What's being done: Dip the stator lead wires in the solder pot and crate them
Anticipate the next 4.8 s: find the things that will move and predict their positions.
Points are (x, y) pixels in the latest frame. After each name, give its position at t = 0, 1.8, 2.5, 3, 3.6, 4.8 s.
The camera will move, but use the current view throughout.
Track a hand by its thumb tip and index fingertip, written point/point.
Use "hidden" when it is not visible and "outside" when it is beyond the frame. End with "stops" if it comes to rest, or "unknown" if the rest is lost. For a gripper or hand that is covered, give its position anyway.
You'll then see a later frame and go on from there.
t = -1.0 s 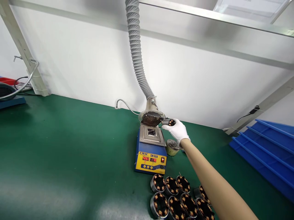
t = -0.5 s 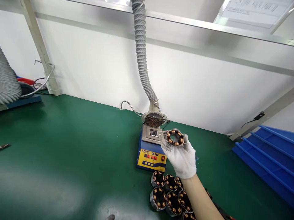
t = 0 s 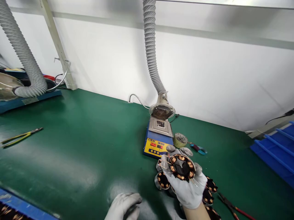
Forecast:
copper-wound stator: (162, 180) (162, 180) (148, 201) outside (148, 209) (152, 208)
left hand: (135, 206)/(140, 196) (107, 173)/(112, 164) (142, 213)/(148, 200) outside outside/(157, 202) (145, 179)/(143, 183)
right hand: (197, 158)/(176, 150) (130, 217)/(126, 212) (158, 199)/(159, 189) (180, 201)/(180, 204) (156, 200)/(148, 195) (159, 198)/(144, 204)

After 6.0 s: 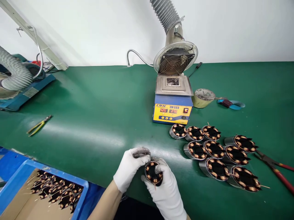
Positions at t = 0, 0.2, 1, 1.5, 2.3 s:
left hand: (151, 158)/(148, 153) (153, 161)/(148, 160) (147, 159)/(151, 152) (151, 161)/(151, 154) (152, 151)/(151, 149)

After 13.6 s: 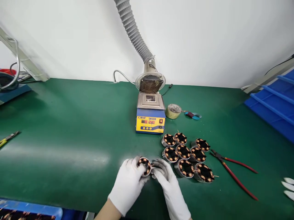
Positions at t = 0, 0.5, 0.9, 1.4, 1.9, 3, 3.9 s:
copper-wound stator: (144, 167) (152, 200) (139, 184) (143, 176) (144, 173) (147, 174) (138, 176)
left hand: (144, 173)/(146, 166) (153, 208)/(151, 209) (147, 191)/(146, 188) (135, 160)/(139, 165) (148, 187)/(150, 167) (141, 196)/(144, 164) (134, 162)/(134, 156)
right hand: (154, 168)/(154, 161) (163, 171)/(165, 172) (150, 184)/(137, 174) (147, 171)/(137, 174) (150, 169)/(142, 169) (152, 165)/(141, 165) (129, 186)/(138, 169)

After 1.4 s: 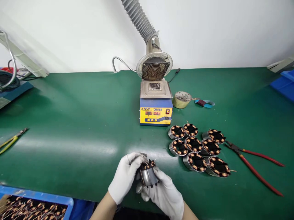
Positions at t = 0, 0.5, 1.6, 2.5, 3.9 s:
copper-wound stator: (148, 174) (150, 170) (153, 171) (144, 173) (141, 169)
left hand: (140, 155)/(144, 160) (155, 182)/(156, 162) (148, 191)/(149, 158) (139, 158)/(138, 150) (137, 151)/(136, 145)
right hand: (153, 167)/(142, 169) (157, 164)/(147, 164) (158, 160)/(146, 160) (135, 181)/(143, 163) (136, 170)/(142, 163)

